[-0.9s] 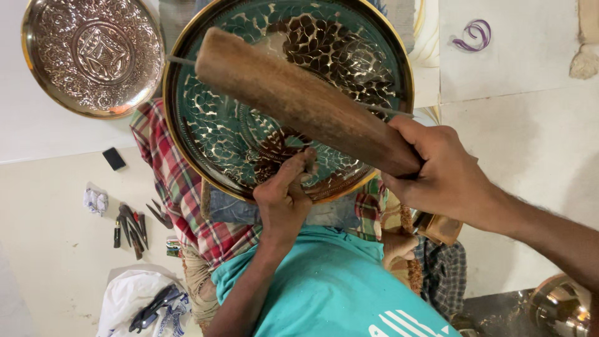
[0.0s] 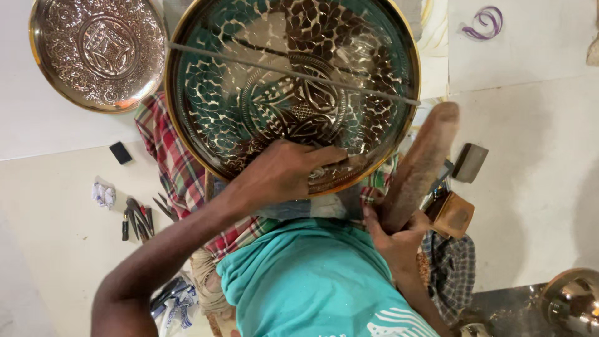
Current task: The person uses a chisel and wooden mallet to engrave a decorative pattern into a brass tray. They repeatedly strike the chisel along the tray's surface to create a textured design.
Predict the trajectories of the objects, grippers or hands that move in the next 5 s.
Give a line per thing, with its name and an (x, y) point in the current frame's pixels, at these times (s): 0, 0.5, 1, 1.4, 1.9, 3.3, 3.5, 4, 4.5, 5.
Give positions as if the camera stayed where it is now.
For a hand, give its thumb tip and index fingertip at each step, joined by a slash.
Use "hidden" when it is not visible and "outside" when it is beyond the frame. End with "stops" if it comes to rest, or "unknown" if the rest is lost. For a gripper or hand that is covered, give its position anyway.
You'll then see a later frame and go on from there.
wooden mallet: (419, 168) (438, 177) (386, 160) (407, 166) (377, 166) (386, 183) (385, 172) (380, 168) (432, 177) (397, 164)
small metal chisel: (348, 163) (351, 167) (350, 169) (349, 173) (348, 176) (355, 186) (354, 180) (351, 178) (357, 171) (357, 171)
left hand: (326, 182)/(345, 154) (314, 177)/(351, 162) (307, 176)/(352, 163) (315, 177)/(351, 167) (317, 176)/(350, 167) (321, 179)/(355, 181) (321, 181)/(356, 176) (311, 177)/(353, 170) (330, 181)/(357, 165) (328, 180)/(352, 162)
right hand: (365, 207)/(380, 183) (387, 213)/(401, 206) (379, 211)/(392, 187) (377, 206)/(388, 194) (371, 203)/(384, 186) (365, 204)/(398, 183) (365, 197)/(380, 187) (368, 202)/(378, 189) (378, 206)/(391, 197) (381, 209)/(393, 189)

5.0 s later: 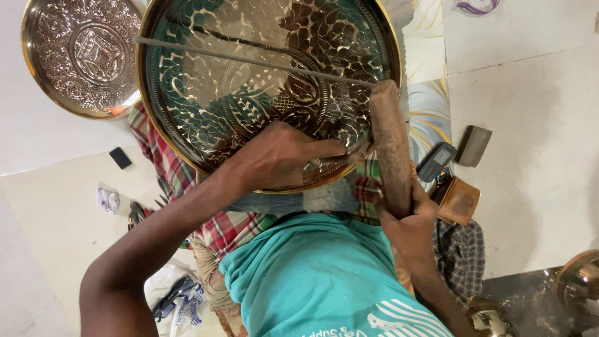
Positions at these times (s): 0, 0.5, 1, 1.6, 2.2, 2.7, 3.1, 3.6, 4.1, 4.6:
wooden mallet: (392, 150) (366, 152) (390, 140) (429, 150) (420, 157) (397, 148) (347, 114) (313, 59) (265, 82) (276, 124)
small metal chisel: (348, 158) (348, 158) (348, 158) (348, 161) (348, 162) (293, 128) (297, 138) (293, 142) (295, 143) hidden
left hand: (320, 169)/(342, 150) (314, 168)/(342, 149) (309, 168)/(342, 153) (308, 167)/(345, 152) (309, 168)/(345, 153) (299, 144)/(298, 116) (286, 144)/(291, 123) (280, 147)/(293, 144) (280, 147)/(293, 142) (278, 153)/(294, 142)
right hand: (378, 197)/(390, 176) (389, 194)/(401, 184) (380, 191)/(394, 185) (378, 191)/(390, 179) (374, 189)/(386, 174) (365, 192)/(374, 176) (358, 184)/(377, 163) (372, 158)/(377, 129) (372, 163)/(376, 130) (380, 163)/(381, 128)

